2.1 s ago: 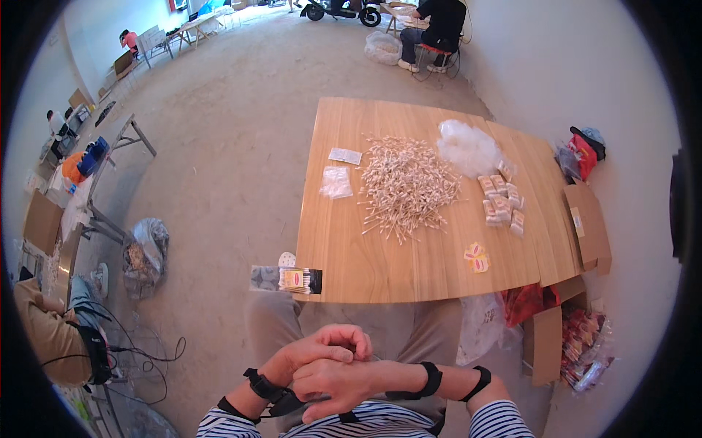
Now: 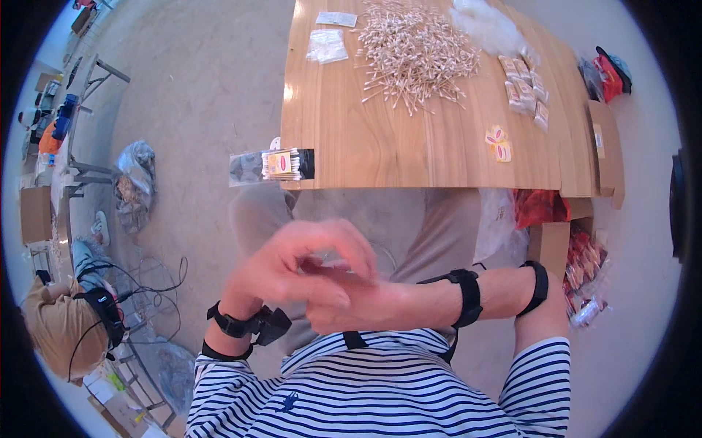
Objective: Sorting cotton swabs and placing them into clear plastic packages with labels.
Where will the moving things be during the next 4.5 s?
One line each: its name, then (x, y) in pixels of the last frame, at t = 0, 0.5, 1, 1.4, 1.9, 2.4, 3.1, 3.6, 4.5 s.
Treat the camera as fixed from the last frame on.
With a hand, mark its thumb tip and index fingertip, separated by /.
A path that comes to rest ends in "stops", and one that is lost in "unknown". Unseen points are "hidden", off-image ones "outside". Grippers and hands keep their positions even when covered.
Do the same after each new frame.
wooden cotton swab: hidden hidden hidden (373, 94) (375, 102) (373, 103) (358, 134) stops
wooden cotton swab: hidden hidden hidden hidden hidden hidden (371, 113) (361, 131) (361, 130)
left hand: (350, 306)/(358, 277) (381, 300)/(378, 281) (334, 206)/(329, 203) (345, 204)/(341, 203) (358, 203)/(355, 203) (361, 202)/(356, 201) (367, 209)/(367, 181) (370, 203)/(368, 167) (267, 192)/(264, 192)
right hand: (321, 309)/(329, 304) (327, 287)/(332, 283) (370, 138)/(373, 132) (383, 94)/(378, 86) (388, 103)/(385, 96) (388, 102)/(385, 99) (392, 119)/(390, 115) (373, 130)/(374, 126) (312, 182)/(318, 174)

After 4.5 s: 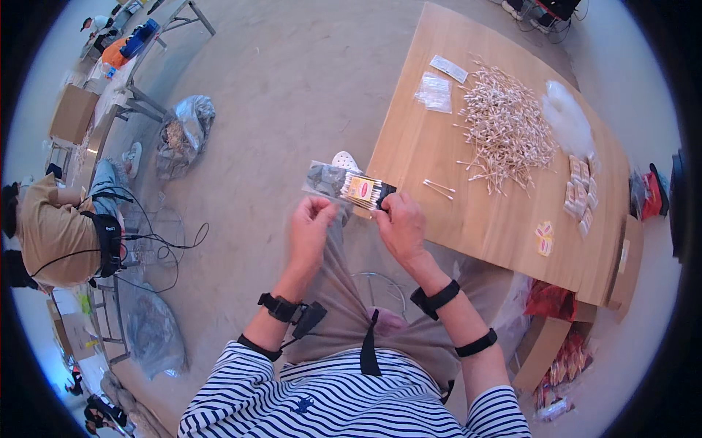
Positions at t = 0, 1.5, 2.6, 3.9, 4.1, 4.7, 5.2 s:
left hand: (334, 208)/(330, 206) (332, 178)/(346, 180) (335, 183)/(342, 181) (337, 182)/(342, 182) (337, 184)/(343, 183) (347, 182)/(348, 180) (356, 182)/(353, 177)
right hand: (377, 214)/(387, 210) (382, 204)/(389, 205) (382, 201)/(390, 203) (380, 206)/(388, 206) (379, 206)/(388, 206) (377, 209)/(387, 210) (377, 200)/(389, 201)

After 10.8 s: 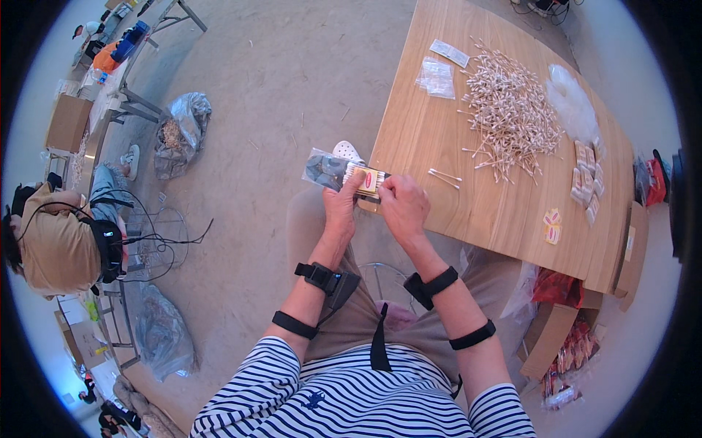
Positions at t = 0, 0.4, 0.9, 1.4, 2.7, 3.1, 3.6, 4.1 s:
right hand: (383, 189)/(387, 189) (386, 187)/(392, 187) (395, 184)/(400, 182) (389, 188)/(394, 188) (375, 194)/(377, 192) (385, 197)/(389, 184) (384, 205)/(383, 189) (382, 204)/(383, 191)

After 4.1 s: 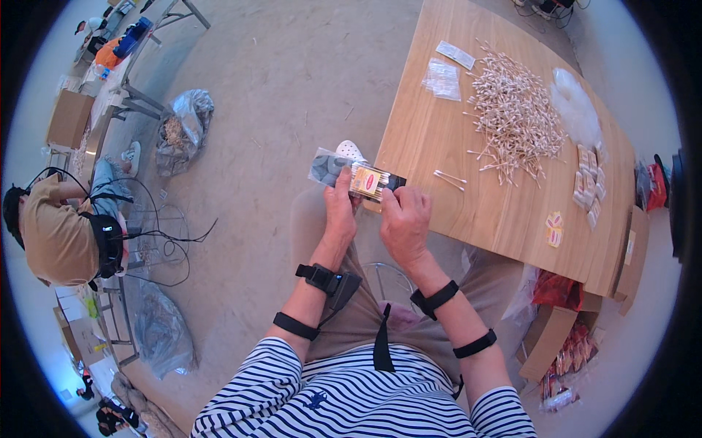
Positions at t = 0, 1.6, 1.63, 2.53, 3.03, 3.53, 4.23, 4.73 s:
left hand: (346, 169)/(356, 172) (346, 169)/(357, 171) (345, 169)/(356, 171) (346, 168)/(355, 170) (346, 167)/(355, 169) (347, 167)/(356, 170) (340, 160)/(342, 159) (348, 164)/(347, 160)
right hand: (386, 205)/(388, 192) (387, 192)/(390, 189) (386, 192)/(389, 189) (386, 190)/(390, 187) (388, 190)/(390, 188) (391, 186)/(393, 186) (362, 223)/(404, 173) (365, 219)/(403, 171)

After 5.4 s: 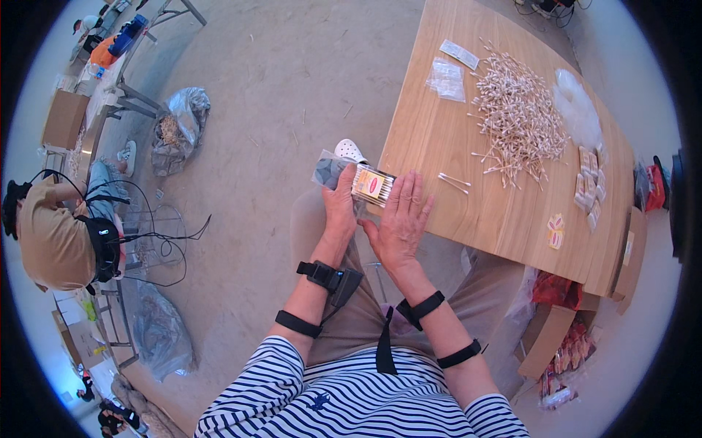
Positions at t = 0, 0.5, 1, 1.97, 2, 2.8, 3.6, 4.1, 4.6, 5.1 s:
clear plastic package: (332, 170) (333, 171) (333, 171) (331, 172) (331, 172) (333, 171) (334, 171) (343, 187) stops
left hand: (351, 167)/(349, 162) (351, 167)/(353, 163) (351, 166)/(351, 163) (349, 166)/(350, 162) (349, 166)/(350, 162) (350, 165)/(350, 162) (341, 171)/(352, 181) (416, 260)/(421, 288) (387, 344)/(417, 312) (408, 292)/(412, 308)
right hand: (364, 223)/(403, 177) (364, 221)/(401, 176) (369, 222)/(404, 177) (372, 229)/(387, 199) (372, 229)/(386, 200) (364, 223)/(404, 178) (378, 211)/(406, 175) (326, 304)/(336, 273) (336, 344)/(341, 315) (335, 365)/(338, 342)

